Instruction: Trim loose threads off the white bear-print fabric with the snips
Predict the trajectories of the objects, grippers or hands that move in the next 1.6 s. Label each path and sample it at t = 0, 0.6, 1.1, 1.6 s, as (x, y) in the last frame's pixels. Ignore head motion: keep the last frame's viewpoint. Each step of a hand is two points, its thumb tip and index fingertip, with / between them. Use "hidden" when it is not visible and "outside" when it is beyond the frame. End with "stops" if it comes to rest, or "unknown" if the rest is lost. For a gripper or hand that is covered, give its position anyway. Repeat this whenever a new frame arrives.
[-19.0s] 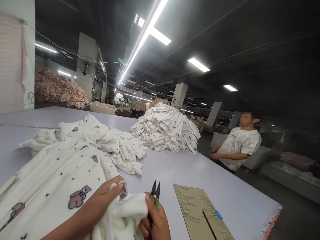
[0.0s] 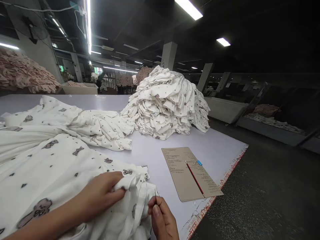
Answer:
green thread snips: hidden (152, 191) (132, 216) (134, 228)
white bear-print fabric: (65, 179) (60, 178) stops
left hand: (123, 187)/(122, 195) (120, 189)/(118, 188) (128, 192)/(124, 204) (129, 192)/(121, 201)

